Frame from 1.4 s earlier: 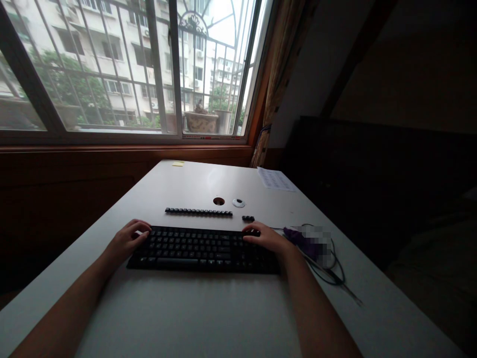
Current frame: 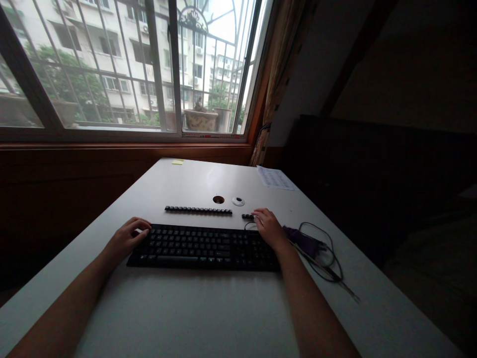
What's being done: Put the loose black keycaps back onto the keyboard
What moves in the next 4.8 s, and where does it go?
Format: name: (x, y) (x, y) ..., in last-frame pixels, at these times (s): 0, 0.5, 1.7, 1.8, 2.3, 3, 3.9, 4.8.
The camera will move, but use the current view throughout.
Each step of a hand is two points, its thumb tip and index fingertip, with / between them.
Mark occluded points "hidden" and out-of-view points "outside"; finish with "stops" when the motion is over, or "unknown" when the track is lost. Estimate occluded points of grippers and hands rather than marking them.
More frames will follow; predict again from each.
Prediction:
black keycap: (244, 216) (244, 216) (245, 219) (249, 224) (251, 232) stops
right hand: (257, 217)/(250, 214) (250, 222)/(243, 214) (247, 222)/(243, 220) (252, 225)/(248, 223) (254, 237)/(250, 235) (254, 238)/(250, 235) (252, 235)/(251, 231) (252, 234)/(251, 232)

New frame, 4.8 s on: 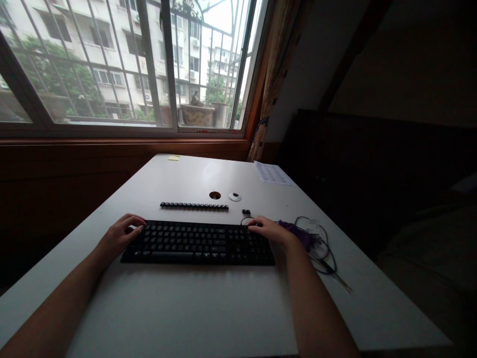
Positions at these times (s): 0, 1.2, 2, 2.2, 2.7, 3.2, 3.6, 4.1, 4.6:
black keycap: (244, 212) (244, 212) (240, 219) (239, 218) (238, 217) (243, 215) (247, 217) (252, 228) (252, 231)
right hand: (248, 228)/(247, 227) (252, 213)/(249, 211) (246, 218)/(240, 213) (241, 217)/(239, 214) (240, 219)/(238, 217) (246, 217)/(243, 215) (249, 218)/(246, 216) (253, 229)/(254, 230) (254, 232)/(253, 234)

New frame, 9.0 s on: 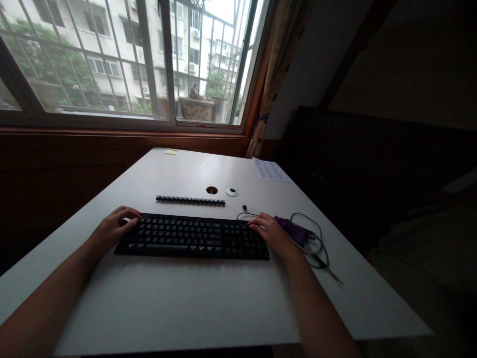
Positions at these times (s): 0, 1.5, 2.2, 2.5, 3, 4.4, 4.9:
black keycap: (244, 208) (244, 208) (244, 208) (244, 208) (244, 208) (254, 226) (254, 226)
right hand: (252, 225)/(248, 226) (250, 224)/(250, 219) (252, 222)/(251, 216) (251, 223)/(251, 215) (255, 214)/(252, 210) (257, 227)/(253, 226) (257, 228)/(253, 226)

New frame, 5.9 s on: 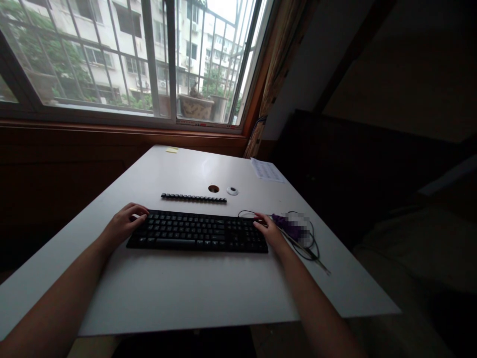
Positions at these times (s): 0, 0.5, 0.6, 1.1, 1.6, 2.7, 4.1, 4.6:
black keycap: (163, 196) (163, 196) (163, 196) (163, 196) (163, 196) (163, 196) (164, 194) (146, 202)
left hand: (148, 215)/(149, 215) (149, 215)/(149, 215) (149, 215)/(149, 215) (149, 214)/(149, 215) (149, 215)/(149, 215) (144, 210)/(148, 212) (167, 195)/(164, 196) (146, 202)/(148, 204)
right hand: (255, 222)/(254, 214) (255, 223)/(256, 214) (255, 223)/(256, 214) (259, 218)/(257, 214) (262, 221)/(256, 224) (265, 221)/(259, 224) stops

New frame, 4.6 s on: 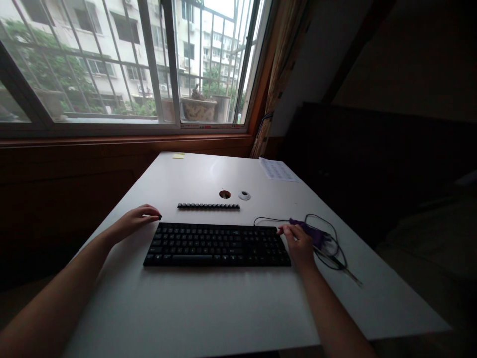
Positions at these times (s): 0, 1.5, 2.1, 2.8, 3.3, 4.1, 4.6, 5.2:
black keycap: (160, 217) (162, 223) (165, 226) stops
left hand: (159, 217)/(161, 218) (161, 225)/(162, 224) (164, 230)/(167, 223) (159, 234)/(160, 234) stops
right hand: (285, 227)/(280, 231) (282, 230)/(277, 232) (280, 232)/(275, 232) (177, 222)/(178, 223) (163, 230)/(170, 231) (169, 223)/(173, 228) (164, 228)/(172, 229) (167, 225)/(171, 222)

